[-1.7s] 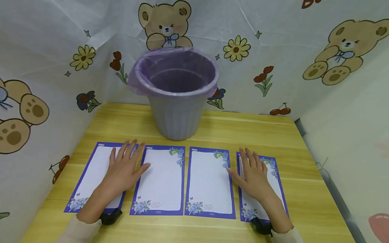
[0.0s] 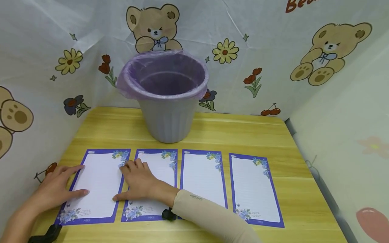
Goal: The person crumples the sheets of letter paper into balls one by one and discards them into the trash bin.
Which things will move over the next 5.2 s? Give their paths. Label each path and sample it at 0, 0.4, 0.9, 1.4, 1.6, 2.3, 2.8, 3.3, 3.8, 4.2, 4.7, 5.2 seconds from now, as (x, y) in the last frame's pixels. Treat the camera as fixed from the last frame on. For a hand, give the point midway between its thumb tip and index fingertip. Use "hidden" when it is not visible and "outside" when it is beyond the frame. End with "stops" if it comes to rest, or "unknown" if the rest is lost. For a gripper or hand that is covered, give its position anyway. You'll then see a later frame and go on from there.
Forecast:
purple-bordered floral letter paper: (97, 184) (97, 184) (97, 187) (96, 182) (97, 181) (111, 172) (137, 166) (161, 165) (175, 157) (177, 165) (180, 166) (174, 171)
left hand: (86, 179) (85, 181) (86, 189) (89, 186) (91, 184) (104, 165) (131, 165) (155, 162) (163, 151) (168, 154) (178, 161) (180, 162)
right hand: (118, 183) (118, 185) (120, 184) (117, 180) (118, 177) (139, 163) (157, 166) (186, 161) (203, 147) (203, 151) (202, 155) (190, 161)

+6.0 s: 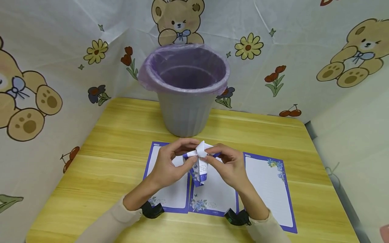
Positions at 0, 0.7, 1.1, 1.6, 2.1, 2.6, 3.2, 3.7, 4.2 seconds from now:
purple-bordered floral letter paper: (199, 163) (199, 167) (198, 164) (201, 156) (204, 151) (203, 155) (205, 150) (202, 150) (205, 148)
right hand: (207, 157) (207, 156) (205, 153) (204, 157) (212, 147) (208, 150) (213, 146) stops

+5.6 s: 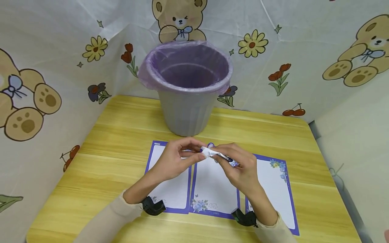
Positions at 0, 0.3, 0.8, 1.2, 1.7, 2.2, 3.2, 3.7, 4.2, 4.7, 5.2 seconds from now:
purple-bordered floral letter paper: (210, 153) (211, 155) (209, 156) (211, 161) (210, 165) (209, 167) (210, 159) (205, 151) (196, 148) (203, 157) (202, 155)
left hand: (208, 153) (207, 155) (203, 153) (207, 160) (209, 166) (212, 164) (208, 158) (203, 153) (196, 149) (203, 160) (205, 158)
right hand: (215, 154) (215, 154) (218, 157) (220, 164) (212, 167) (208, 168) (208, 159) (213, 157) (206, 157) (210, 161) (212, 157)

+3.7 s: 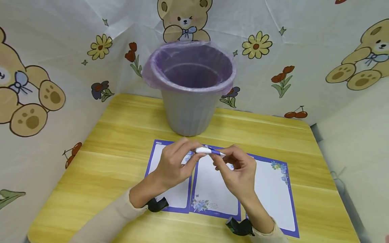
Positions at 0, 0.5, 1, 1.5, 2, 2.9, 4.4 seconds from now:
purple-bordered floral letter paper: (208, 151) (199, 147) (205, 157) (204, 155) (211, 164) (211, 165) hidden
left hand: (206, 153) (199, 148) (206, 160) (208, 158) (211, 163) (210, 163) (196, 138)
right hand: (216, 157) (209, 157) (213, 162) (215, 157) (217, 163) (212, 169) (217, 73)

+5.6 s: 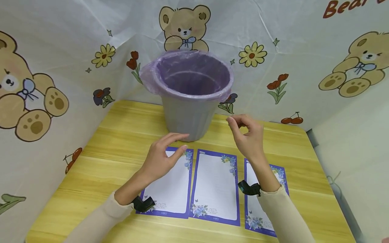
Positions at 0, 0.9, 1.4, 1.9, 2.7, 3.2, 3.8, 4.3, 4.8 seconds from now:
purple-bordered floral letter paper: (170, 184) (170, 184) (170, 184) (169, 168) (166, 169) (172, 166) (177, 164) (189, 170) (196, 160)
left hand: (190, 143) (166, 170) (158, 176) (158, 177) (160, 177) (164, 172) (170, 170) (192, 166) (196, 156)
right hand: (232, 120) (215, 165) (190, 179) (188, 180) (185, 175) (186, 170) (196, 166) (201, 164) (201, 167)

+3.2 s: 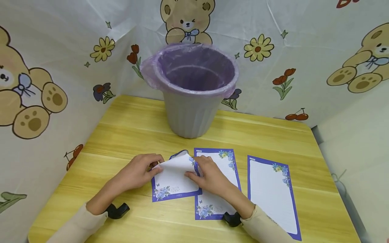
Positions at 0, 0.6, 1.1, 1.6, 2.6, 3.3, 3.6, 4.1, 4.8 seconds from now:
purple-bordered floral letter paper: (175, 174) (179, 173) (193, 180) (194, 178) (200, 177) (196, 170) (201, 174) stops
left hand: (165, 170) (172, 168) (194, 164) (199, 155) (203, 159) (200, 157) (204, 164) (206, 166) (203, 163)
right hand: (188, 168) (199, 164) (204, 162) (204, 166) (209, 165) (207, 166) (211, 166) (213, 165) (208, 170)

